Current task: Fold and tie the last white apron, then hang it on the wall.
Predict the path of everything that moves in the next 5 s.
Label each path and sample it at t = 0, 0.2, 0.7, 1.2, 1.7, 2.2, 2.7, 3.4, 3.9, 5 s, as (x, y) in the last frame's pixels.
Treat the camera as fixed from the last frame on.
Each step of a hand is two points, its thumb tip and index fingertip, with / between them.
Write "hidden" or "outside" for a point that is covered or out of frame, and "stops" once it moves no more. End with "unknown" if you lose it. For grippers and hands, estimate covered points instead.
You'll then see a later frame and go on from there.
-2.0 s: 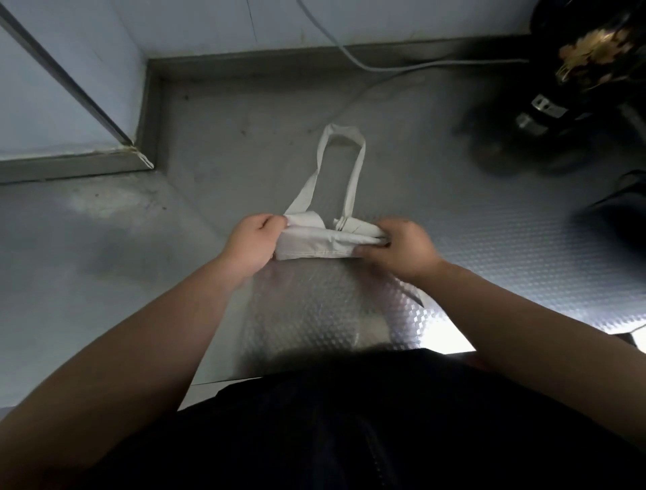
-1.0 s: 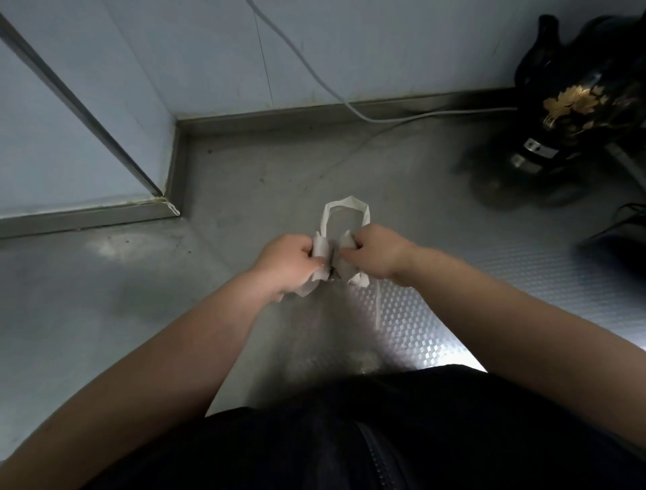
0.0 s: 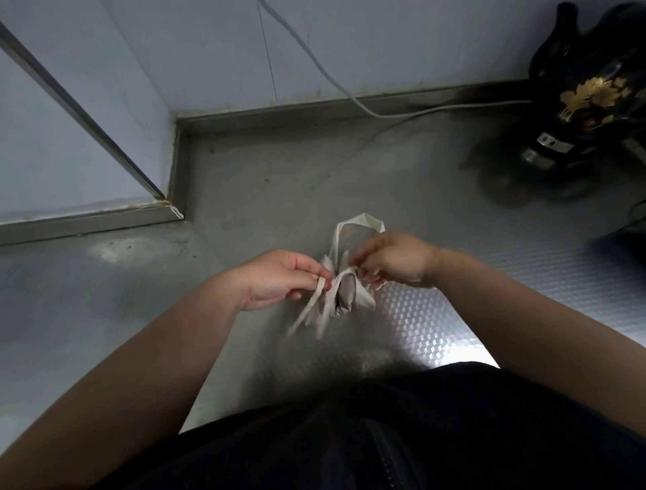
white cloth apron: (341, 290) (339, 294) (331, 290) (338, 292) (339, 297) (341, 298) (344, 296) (340, 300) (337, 307) (342, 322)
left hand: (323, 284)/(333, 280) (330, 276)/(334, 276) (329, 255)/(338, 252) (329, 260)/(337, 254) (336, 267)/(342, 262) (337, 276)/(343, 260) (331, 282)/(337, 272) (319, 268)/(320, 270) (320, 266)/(336, 273) (334, 299)/(341, 291)
right hand: (364, 271)/(347, 269) (345, 277)/(344, 272) (334, 254)/(335, 268) (340, 253)/(345, 272) (337, 267)/(359, 281) (339, 265)/(336, 270) (353, 257)/(350, 268) (348, 256)/(344, 267) (356, 264)/(351, 278) (337, 270)/(341, 278)

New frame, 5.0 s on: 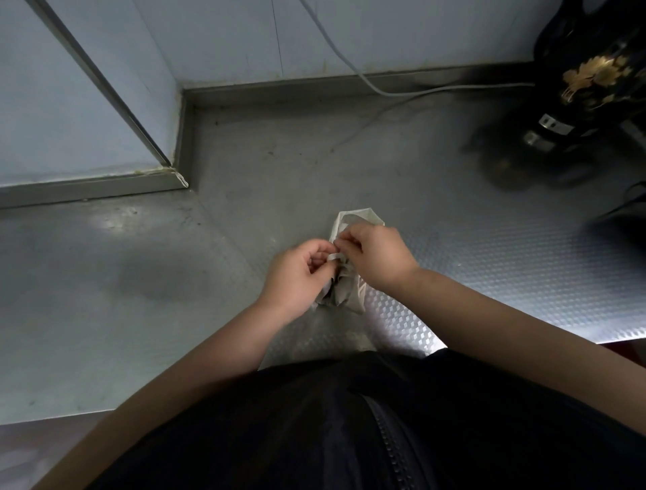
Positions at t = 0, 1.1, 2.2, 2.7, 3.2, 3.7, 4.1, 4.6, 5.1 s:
white cloth apron: (342, 284) (342, 284) (322, 280) (265, 208) (177, 207) (274, 294) outside hidden hidden
left hand: (335, 262)/(342, 252) (333, 255)/(332, 257) (332, 297)/(309, 247) (259, 215)/(238, 192) (199, 210)/(111, 173) (14, 118)/outside unknown
right hand: (339, 234)/(342, 243) (342, 256)/(347, 254) (328, 251)/(327, 261) (267, 258)/(283, 207) (259, 140)/(261, 147) (228, 66)/(241, 67) unknown

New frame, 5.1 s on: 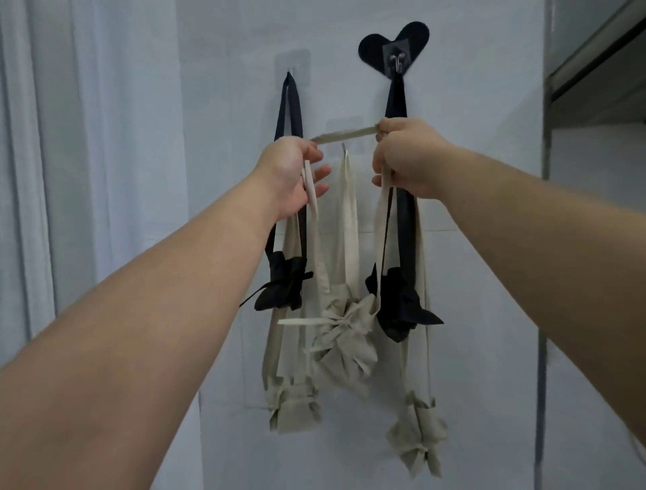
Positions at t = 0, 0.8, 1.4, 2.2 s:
white cloth apron: (343, 341) (301, 334) (276, 335) (336, 364)
white cloth apron: (352, 355) (352, 355) (339, 350) (383, 352)
left hand: (315, 159)/(323, 149) (339, 239)/(331, 220) (290, 347)/(283, 324) (344, 375)/(328, 314)
right hand: (376, 162)/(370, 128) (372, 205)/(363, 189) (339, 331)/(333, 305) (414, 373)/(411, 364)

